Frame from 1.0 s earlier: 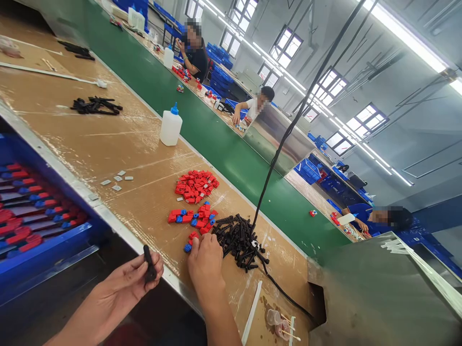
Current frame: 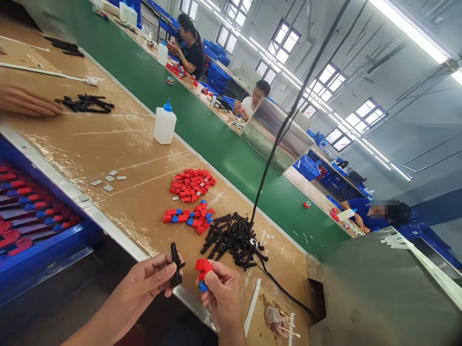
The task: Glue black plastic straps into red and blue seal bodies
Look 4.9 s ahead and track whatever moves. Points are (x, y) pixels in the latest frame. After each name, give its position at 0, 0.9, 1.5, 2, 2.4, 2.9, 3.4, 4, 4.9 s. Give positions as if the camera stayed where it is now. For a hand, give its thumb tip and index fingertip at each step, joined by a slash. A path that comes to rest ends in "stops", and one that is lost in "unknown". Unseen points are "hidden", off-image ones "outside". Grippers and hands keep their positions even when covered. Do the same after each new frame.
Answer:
black plastic strap: (175, 264) (243, 317) (238, 305) (229, 297) (228, 296) (228, 307) (221, 314) (222, 313) (227, 321)
red and blue seal body: (204, 273) (246, 325) (255, 336) (243, 340) (242, 342) (236, 336) (232, 343) (228, 344) outside
left hand: (181, 264)/(183, 264) (257, 317)/(239, 336) (249, 303)/(232, 319) (239, 293)/(225, 307) (240, 293)/(224, 306) (240, 304)/(219, 320) (229, 311)/(210, 329) (230, 312)/(211, 328) (236, 320)/(214, 343)
right hand: (204, 265)/(190, 269) (256, 324)/(239, 309) outside/(251, 330) (258, 321)/(242, 318) (251, 325)/(233, 321) (248, 332)/(232, 332) (242, 342)/(230, 325) outside/(229, 324) outside/(224, 329)

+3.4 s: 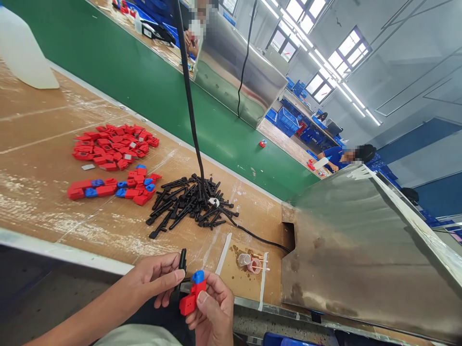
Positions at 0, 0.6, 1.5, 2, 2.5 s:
black plastic strap: (180, 271) (181, 271) (181, 278) (173, 281) (176, 279)
red and blue seal body: (193, 293) (188, 295) (182, 301) (177, 305) (178, 300)
left hand: (185, 268)/(171, 286) (186, 268)/(171, 286) (186, 276)/(170, 299) (178, 279)/(166, 303) (180, 277)/(163, 300)
right hand: (200, 292)/(194, 277) (194, 297)/(193, 277) (178, 311)/(189, 281) (175, 316)/(193, 285) (175, 311)/(187, 279)

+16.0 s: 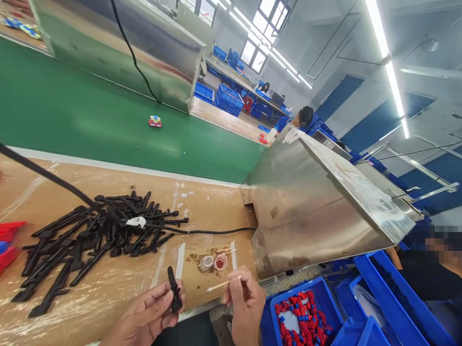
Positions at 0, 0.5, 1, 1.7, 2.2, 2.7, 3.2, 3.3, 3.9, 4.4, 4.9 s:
black plastic strap: (174, 289) (176, 292) (175, 298) (173, 295) (176, 296) (169, 295) (169, 295) (170, 295) (167, 296) (168, 292) (166, 291)
cotton swab: (222, 284) (195, 304) (188, 313) (187, 310) (185, 311) (182, 310) (203, 299) (220, 282) (223, 259) (230, 258) (198, 299)
left hand: (176, 292)/(180, 287) (179, 293)/(186, 292) (174, 300)/(181, 310) (175, 294)/(181, 311) (177, 298)/(184, 314) (174, 294)/(181, 310) (170, 295)/(178, 306) (167, 299)/(174, 307) (168, 295)/(176, 302) (169, 292)/(181, 294) (167, 292)/(179, 294)
right hand: (233, 274)/(221, 283) (205, 303)/(195, 305) (190, 316)/(180, 317) (193, 313)/(183, 315) (190, 314)/(177, 314) (190, 315)/(177, 319) (219, 292)/(204, 303) (228, 281)/(215, 290) (229, 257)/(219, 259) (238, 249)/(232, 261) (205, 294)/(195, 302)

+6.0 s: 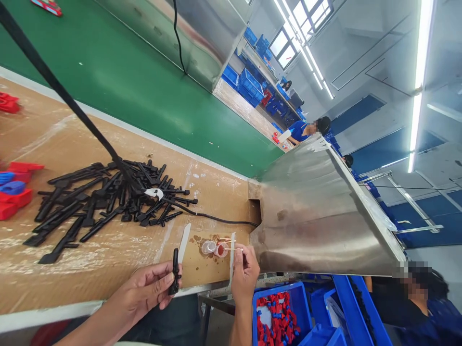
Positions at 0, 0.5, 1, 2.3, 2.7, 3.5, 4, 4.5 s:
black plastic strap: (175, 271) (123, 288) hidden (15, 311) (34, 304) (63, 297) (112, 322) (132, 327)
red and blue seal body: (10, 200) hidden hidden (132, 264) (134, 260) (129, 261) stops
left hand: (176, 273)/(181, 277) (96, 311)/(130, 305) unknown
right hand: (239, 248)/(230, 248) (198, 246)/(198, 244) (20, 188)/(30, 175) (145, 260)/(148, 265) (149, 265)/(142, 263) (133, 281)/(140, 273) outside outside

